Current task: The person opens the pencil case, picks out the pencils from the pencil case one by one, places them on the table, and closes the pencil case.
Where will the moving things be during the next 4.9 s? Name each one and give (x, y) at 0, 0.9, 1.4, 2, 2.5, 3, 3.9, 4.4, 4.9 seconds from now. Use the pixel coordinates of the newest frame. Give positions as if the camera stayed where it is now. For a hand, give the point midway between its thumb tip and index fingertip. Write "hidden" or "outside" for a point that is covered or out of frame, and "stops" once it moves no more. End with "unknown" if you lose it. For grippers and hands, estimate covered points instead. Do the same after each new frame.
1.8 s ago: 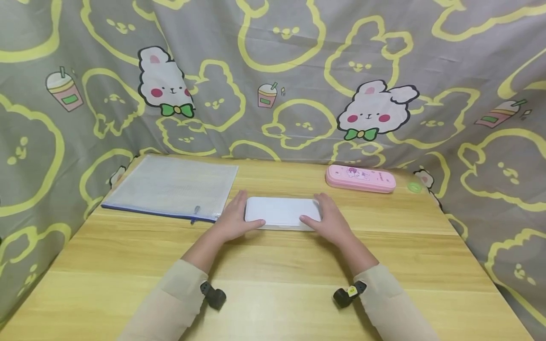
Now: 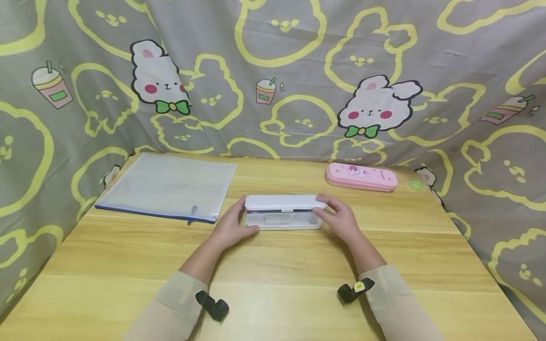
dark navy pencil: hidden hidden hidden hidden hidden (279, 210) (331, 203) (369, 209) (374, 209)
right hand: (316, 205) (325, 178) (320, 179) (319, 182) (301, 208) (299, 211) (354, 210) (391, 217) (395, 214)

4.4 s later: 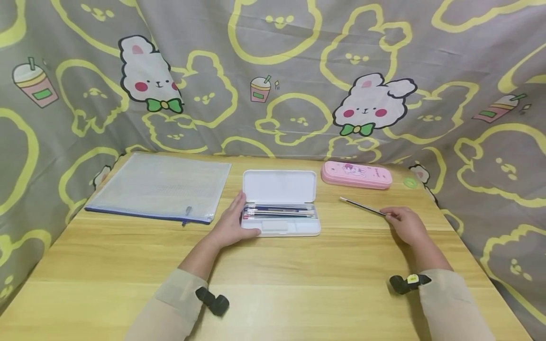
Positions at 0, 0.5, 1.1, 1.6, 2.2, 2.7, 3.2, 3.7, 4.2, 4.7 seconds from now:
pale yellow pencil: hidden hidden hidden hidden hidden (277, 210) (277, 209) (277, 208) (296, 204) (344, 205)
right hand: (387, 215) (390, 212) (337, 206) (300, 211) (294, 214) (294, 215) (293, 214) (293, 213) (316, 209) (365, 213)

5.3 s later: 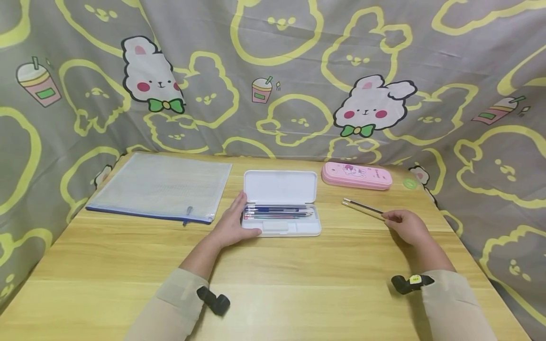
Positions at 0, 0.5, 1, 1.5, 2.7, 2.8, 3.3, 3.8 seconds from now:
dark gray-blue pencil: hidden hidden hidden hidden (280, 208) (284, 207) (320, 203) (362, 213)
right hand: (386, 220) (384, 219) (350, 209) (311, 213) (304, 213) (308, 212) (345, 211) (384, 223)

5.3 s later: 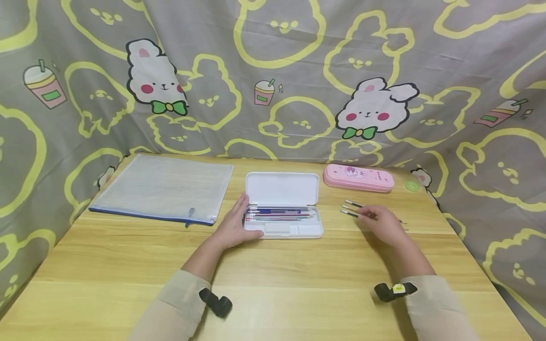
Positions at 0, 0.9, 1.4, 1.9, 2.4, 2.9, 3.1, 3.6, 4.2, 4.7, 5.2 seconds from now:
red pencil: hidden (280, 215) (280, 215) (280, 215) (280, 215) (280, 215) (281, 213) (307, 210) (362, 221) (372, 227) (373, 227)
right hand: (361, 216) (306, 216) (305, 218) (305, 218) (304, 218) (303, 217) (303, 215) (330, 215) (385, 229) (395, 236) (393, 235)

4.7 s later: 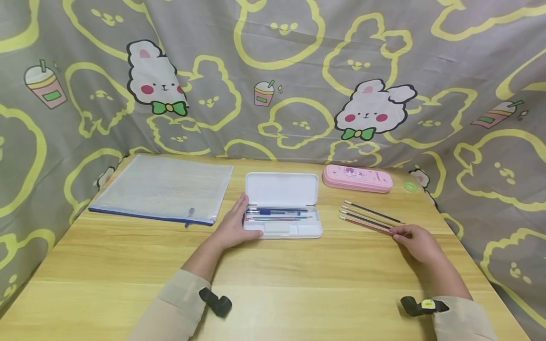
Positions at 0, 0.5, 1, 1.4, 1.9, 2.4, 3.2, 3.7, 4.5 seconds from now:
teal pencil: (282, 218) (282, 218) (282, 218) (282, 218) (282, 218) (282, 217) (282, 214) (303, 206) (363, 223)
right hand: (394, 236) (392, 235) (354, 219) (319, 213) (303, 217) (302, 219) (304, 214) (329, 211) (389, 234)

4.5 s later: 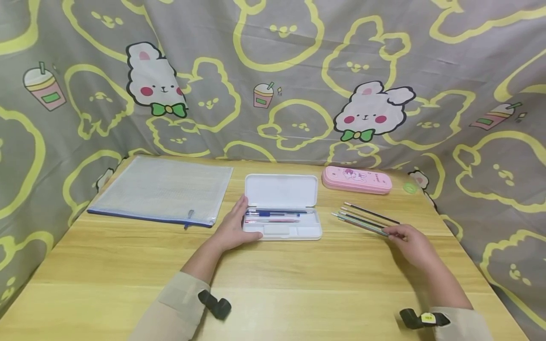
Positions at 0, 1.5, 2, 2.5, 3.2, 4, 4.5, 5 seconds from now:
teal pencil: (363, 224) (374, 236) stops
dark blue pencil: (279, 210) (279, 210) (279, 210) (279, 210) (280, 213) (282, 210) (311, 209) (353, 226)
right hand: (388, 236) (385, 231) (343, 213) (308, 213) (301, 216) (305, 214) (336, 216) (377, 236)

